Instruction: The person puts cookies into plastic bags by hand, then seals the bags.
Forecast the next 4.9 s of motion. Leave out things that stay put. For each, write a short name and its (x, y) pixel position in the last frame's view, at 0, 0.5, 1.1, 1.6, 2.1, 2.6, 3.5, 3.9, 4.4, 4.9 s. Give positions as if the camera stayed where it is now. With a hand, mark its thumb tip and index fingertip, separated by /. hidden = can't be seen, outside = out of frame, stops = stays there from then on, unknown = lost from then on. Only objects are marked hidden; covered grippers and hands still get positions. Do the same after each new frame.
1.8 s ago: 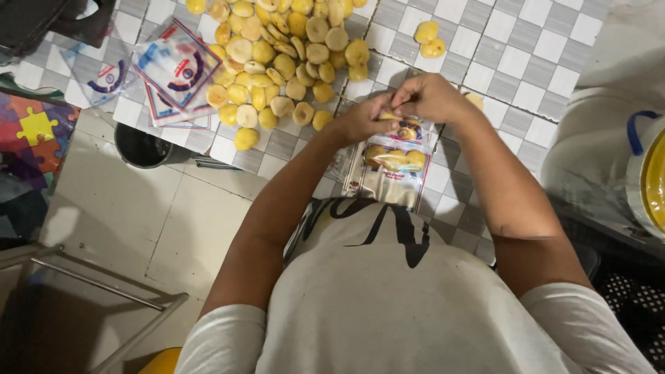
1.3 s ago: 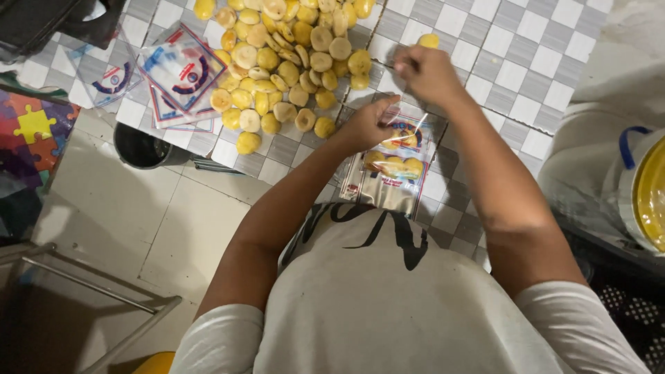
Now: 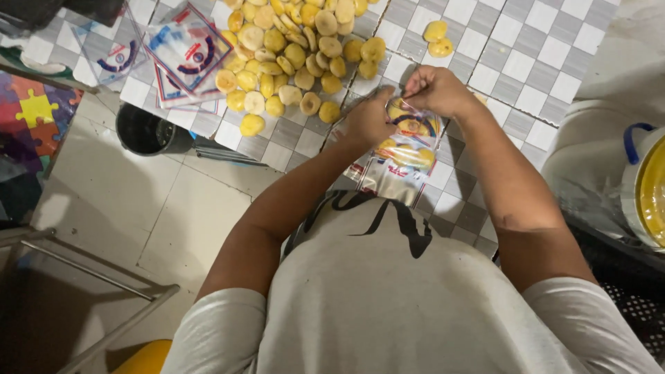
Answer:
printed plastic cookie bag: (408, 135) (407, 135) (406, 131) (403, 138) (406, 126) (411, 123) (400, 132) (462, 147) (500, 151) (506, 137)
left hand: (395, 128)/(392, 89) (410, 121)/(416, 99) (398, 111)/(395, 110) (397, 116)/(392, 106) (401, 98)/(392, 98) (401, 108)/(397, 109) (373, 162)/(373, 157) (448, 130)/(445, 127) (482, 133)/(482, 133) (384, 130)/(382, 120)
right hand: (407, 107)/(410, 95) (401, 138)/(413, 112) (401, 133)/(410, 107) (415, 124)/(420, 95) (420, 107)/(428, 99) (420, 94)/(418, 122) (401, 171)/(391, 149) (483, 144)/(476, 135) (458, 157)/(488, 129) (473, 115)/(497, 81)

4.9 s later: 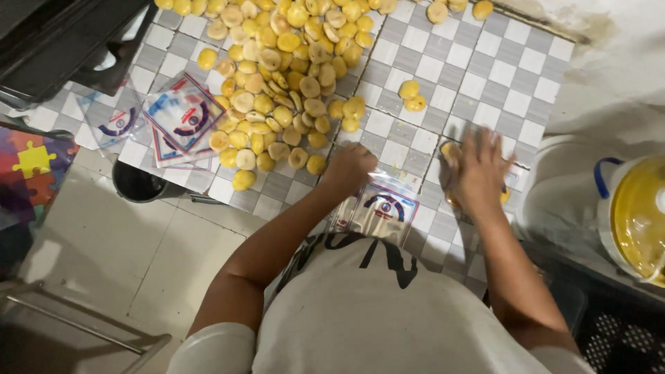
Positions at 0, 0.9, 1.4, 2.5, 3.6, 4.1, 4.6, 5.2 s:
printed plastic cookie bag: (387, 211) (391, 189) (387, 197) (388, 199) (384, 197) (378, 194) (373, 194) (377, 200)
pale round cookie: (449, 151) (432, 148) (412, 169) (393, 179) hidden hidden hidden hidden
round yellow cookie: (354, 107) (354, 107) (354, 107) (354, 107) (380, 160) hidden hidden hidden
round yellow cookie: (351, 124) (351, 124) (351, 124) (351, 124) (351, 124) (360, 124) (380, 132) (354, 179)
left hand: (370, 176)/(367, 168) (375, 161)/(371, 164) (378, 166)/(385, 149) (374, 163)/(379, 163) (367, 152)/(373, 147) (368, 154)/(374, 151) (355, 184)/(351, 141) (360, 193)/(358, 158)
right hand: (450, 164)/(468, 133) (433, 143)/(435, 136) (416, 170)/(414, 153) (403, 181)/(396, 176) (384, 165)/(387, 154) (363, 116)/(369, 110) (381, 135)/(376, 127) (360, 175)/(356, 170)

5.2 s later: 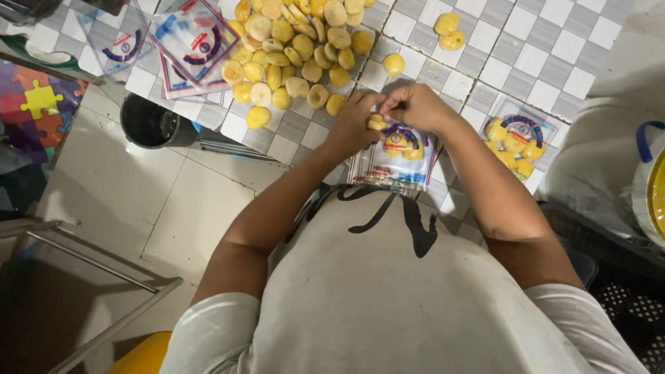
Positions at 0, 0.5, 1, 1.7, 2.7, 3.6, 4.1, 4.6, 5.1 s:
printed plastic cookie bag: (400, 149) (391, 147) (430, 101) (410, 118) (394, 130) (389, 139) (384, 139) (381, 136) (379, 136)
round yellow cookie: (394, 64) (394, 64) (394, 64) (394, 64) (415, 88) hidden hidden hidden hidden
round yellow cookie: (363, 42) (363, 42) (363, 42) (363, 42) (363, 42) (378, 41) (385, 106) (401, 97) (417, 88)
left hand: (382, 140)/(384, 100) (377, 135)/(369, 122) (390, 104)/(392, 104) (402, 116)/(393, 118) (381, 128)/(379, 125) (381, 115)/(387, 116) (375, 108)/(374, 122) (373, 111)/(381, 107) (376, 115)/(380, 110)
right hand: (384, 118)/(381, 112) (391, 155)/(397, 138) (438, 108)/(452, 91) (416, 116)/(417, 108) (418, 100)/(417, 82) (371, 64)/(376, 45) (392, 112)/(389, 96) (408, 93)/(403, 88) (426, 83)/(423, 74)

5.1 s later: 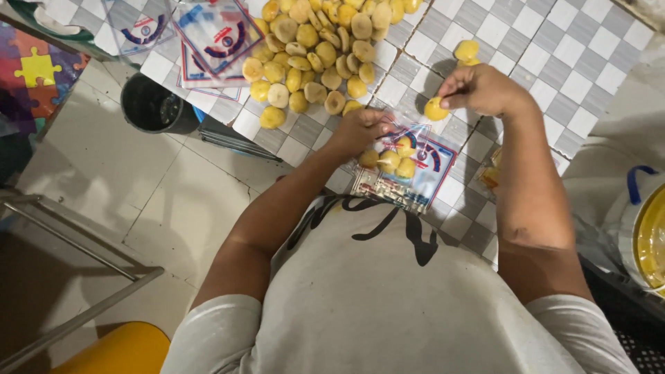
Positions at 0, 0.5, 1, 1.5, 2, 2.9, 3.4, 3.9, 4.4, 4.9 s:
printed plastic cookie bag: (391, 149) (391, 146) (389, 145) (388, 145) (387, 149) (391, 148) (402, 154) (402, 160) (407, 159) (412, 159)
round yellow cookie: (436, 108) (408, 99) (420, 114) (421, 105) (388, 134) (392, 136) hidden hidden hidden hidden
round yellow cookie: hidden hidden hidden hidden hidden (410, 117) (387, 126) hidden hidden hidden
left hand: (390, 128)/(395, 124) (393, 130)/(396, 122) (390, 125)/(388, 116) (388, 129)/(387, 121) (390, 130)/(394, 119) (382, 146)/(387, 105) (391, 154)/(394, 104) (389, 142)/(385, 136) (390, 145)/(387, 139) (390, 150)/(384, 141)
right hand: (443, 104)/(441, 94) (415, 101)/(414, 91) (426, 115)/(425, 101) (432, 103)/(430, 94) (392, 126)/(387, 125) (415, 117)/(411, 105) (394, 126)/(394, 119) (389, 165)/(397, 140) (403, 149)/(404, 138) (413, 136)/(418, 126)

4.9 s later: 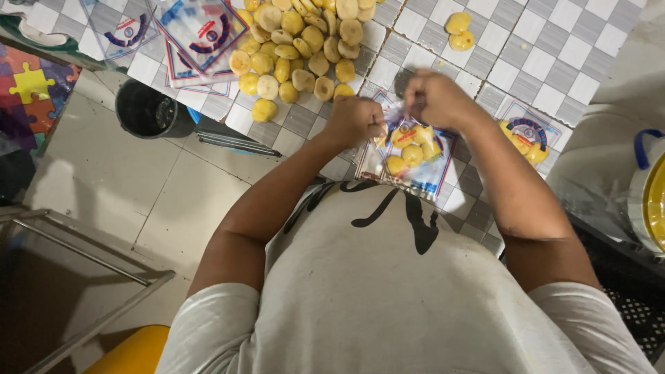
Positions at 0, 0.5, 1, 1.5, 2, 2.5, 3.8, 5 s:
printed plastic cookie bag: (409, 142) (409, 136) (399, 133) (413, 116) (413, 122) (407, 136) (517, 137) hidden
empty printed plastic bag: (123, 26) (123, 26) (123, 26) (123, 26) (123, 26) (123, 26) (123, 26) outside
left hand: (386, 134)/(379, 126) (390, 125)/(374, 116) (387, 112)/(372, 107) (388, 101)/(387, 98) (398, 106)/(399, 106) (388, 158)/(389, 158) (261, 31)/(255, 15) outside
right hand: (409, 118)/(413, 107) (409, 109)/(417, 104) (404, 132)/(390, 104) (411, 111)/(415, 93) (425, 105)/(426, 119) (414, 171)/(402, 159) (514, 135)/(549, 111) (156, 159)/(132, 126)

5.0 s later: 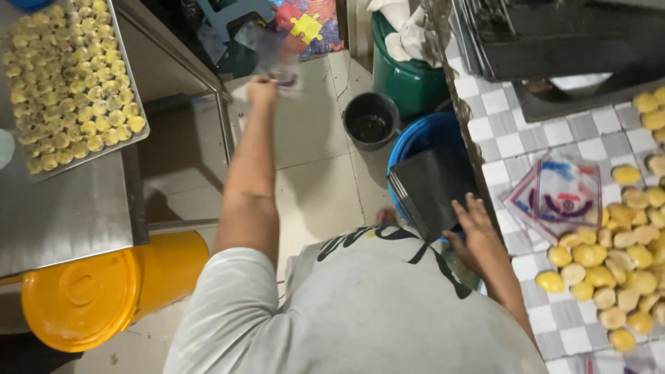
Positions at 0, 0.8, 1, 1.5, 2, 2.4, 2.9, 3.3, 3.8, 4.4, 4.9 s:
empty printed plastic bag: (272, 60) outside outside outside outside outside outside outside hidden hidden hidden
left hand: (273, 81)/(268, 78) outside outside outside outside outside outside outside outside (432, 161)/(439, 159) (557, 169)/(559, 135)
right hand: (444, 235)/(453, 202) (439, 135)/(435, 112) (409, 80)/(413, 48) outside (263, 23)/outside (260, 25)/(249, 12) (269, 17)/(264, 8) (271, 16)/(268, 10) (278, 41)/(278, 34) (370, 187)/(380, 168) (481, 303)/(503, 282)

